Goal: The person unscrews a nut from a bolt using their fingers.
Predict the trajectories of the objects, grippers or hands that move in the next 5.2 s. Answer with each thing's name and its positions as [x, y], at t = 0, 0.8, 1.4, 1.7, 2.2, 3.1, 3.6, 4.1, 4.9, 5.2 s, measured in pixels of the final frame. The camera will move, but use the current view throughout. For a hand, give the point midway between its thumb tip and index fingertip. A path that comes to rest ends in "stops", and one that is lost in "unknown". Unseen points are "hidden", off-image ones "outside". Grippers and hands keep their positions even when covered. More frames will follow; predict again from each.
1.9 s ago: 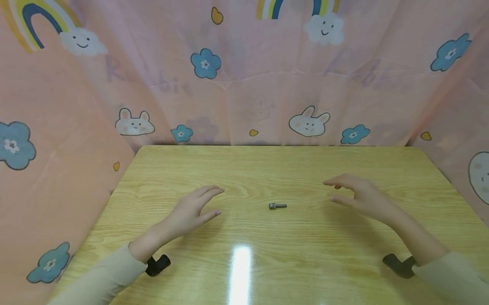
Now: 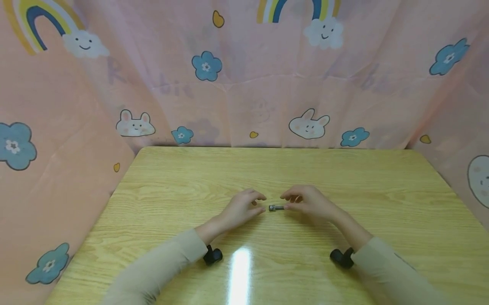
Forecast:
silver metal bolt: [278, 208] [278, 208] [275, 207] [275, 207] [274, 203] [276, 201] [276, 200] [275, 200] [272, 196] [270, 195]
small silver hex nut: [274, 208] [274, 208] [274, 207] [274, 207] [274, 203] [274, 201] [274, 200] [274, 199] [270, 197] [269, 195]
right hand: [289, 202] [282, 205] [280, 207] [280, 208] [279, 206] [282, 197] [281, 195] [279, 195] [277, 189] [276, 194]

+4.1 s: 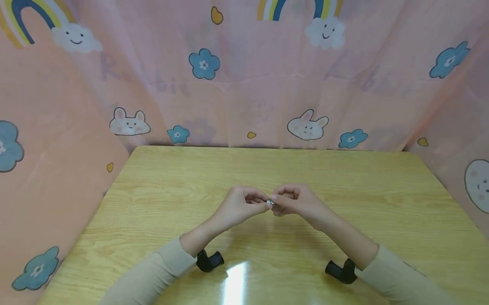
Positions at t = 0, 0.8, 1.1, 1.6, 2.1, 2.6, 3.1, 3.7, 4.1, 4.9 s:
silver metal bolt: [274, 203] [272, 200] [270, 199] [269, 199] stops
left hand: [276, 204] [273, 201] [272, 201] [271, 201] [269, 201] stops

